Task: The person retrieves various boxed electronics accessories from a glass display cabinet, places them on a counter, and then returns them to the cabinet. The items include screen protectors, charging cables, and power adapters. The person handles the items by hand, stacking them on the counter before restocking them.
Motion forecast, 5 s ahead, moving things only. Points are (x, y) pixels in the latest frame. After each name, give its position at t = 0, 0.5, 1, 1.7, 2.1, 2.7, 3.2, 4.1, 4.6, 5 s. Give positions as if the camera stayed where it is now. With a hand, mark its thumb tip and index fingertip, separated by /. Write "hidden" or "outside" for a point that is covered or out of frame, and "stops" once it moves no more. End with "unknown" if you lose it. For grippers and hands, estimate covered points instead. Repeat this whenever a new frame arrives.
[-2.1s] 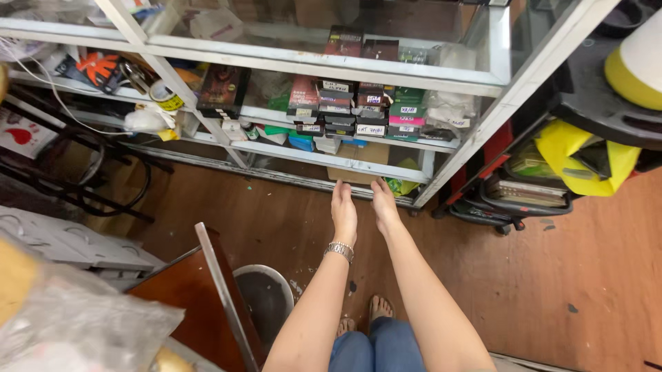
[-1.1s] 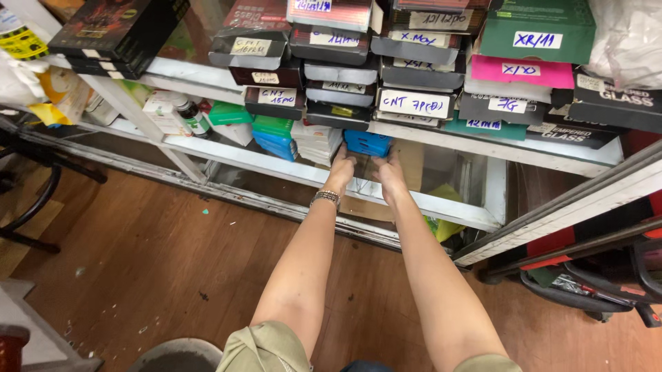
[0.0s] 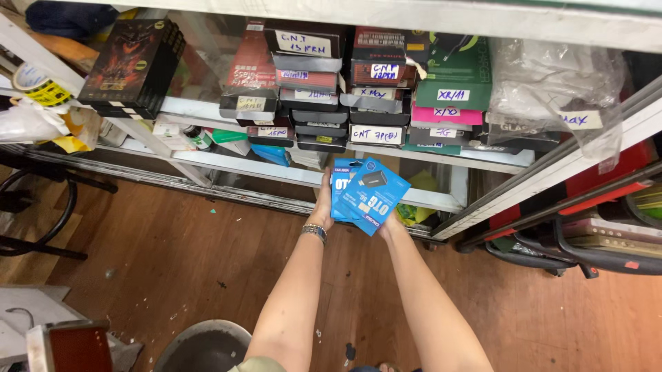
stack of blue OTG adapter boxes: (366, 194) (374, 235) outside hidden hidden hidden hidden hidden outside outside
left hand: (326, 167)/(348, 173) (312, 205)/(347, 206) (278, 328)/(361, 302) unknown
right hand: (375, 189)/(364, 189) (383, 222)/(363, 226) (434, 324)/(393, 326) outside unknown

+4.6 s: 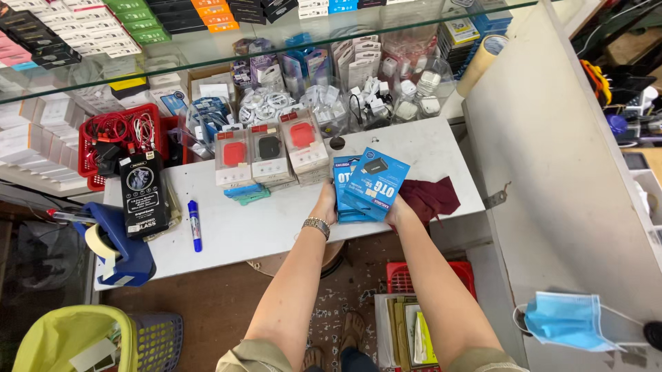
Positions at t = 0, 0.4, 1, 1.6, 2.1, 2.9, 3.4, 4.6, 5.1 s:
stack of blue OTG adapter boxes: (368, 186) (361, 166) (354, 150) (349, 135) (349, 135) (349, 135) (349, 135) hidden hidden
left hand: (332, 176)/(353, 181) (327, 176)/(343, 171) (325, 181)/(333, 180) (336, 172)/(345, 177) (374, 160)/(359, 145) (475, 347)/(473, 311) outside outside outside
right hand: (376, 179)/(363, 185) (372, 160)/(362, 165) (380, 131)/(368, 138) (387, 129)/(382, 126) (413, 165)/(410, 160) (499, 358)/(504, 343) outside outside outside

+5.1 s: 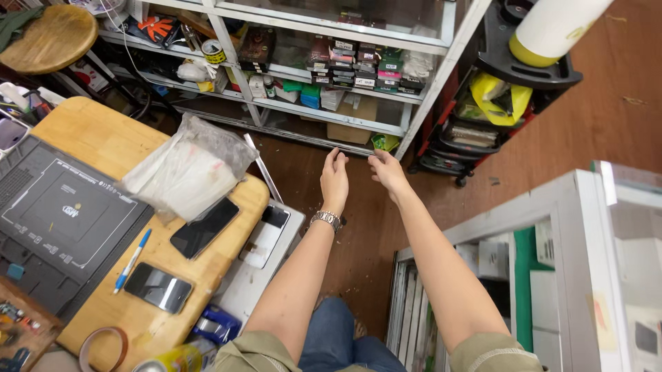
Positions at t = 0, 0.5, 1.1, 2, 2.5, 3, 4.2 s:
stack of white and red USB adapter boxes: (332, 99) (332, 99) (332, 99) (352, 97) (343, 94) (330, 76) (345, 180)
left hand: (341, 154)/(338, 149) (325, 103)/(329, 103) (316, 104)/(320, 108) (330, 104)/(337, 114) (333, 114)/(338, 119) (318, 109)/(327, 115) (326, 172)/(350, 168)
right hand: (371, 158)/(375, 151) (361, 122)/(361, 122) (354, 110)/(352, 114) (367, 104)/(360, 113) (357, 112)/(348, 119) (350, 101)/(339, 113) (383, 176)/(360, 173)

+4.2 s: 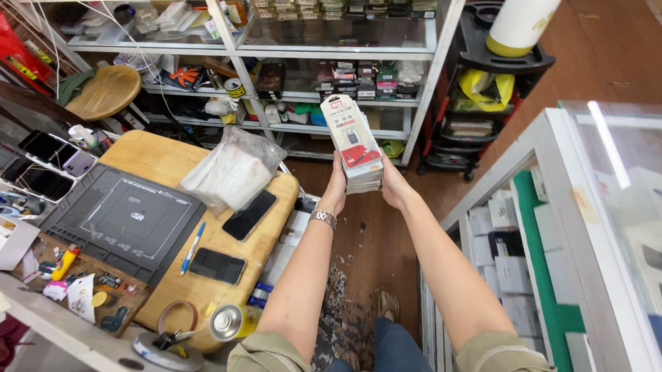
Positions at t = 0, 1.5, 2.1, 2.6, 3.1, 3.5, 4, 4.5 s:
stack of white and red USB adapter boxes: (353, 143) outside outside outside outside outside outside outside
left hand: (336, 152)/(355, 152) outside outside outside outside outside outside outside
right hand: (382, 150)/(364, 155) outside outside outside outside outside outside outside

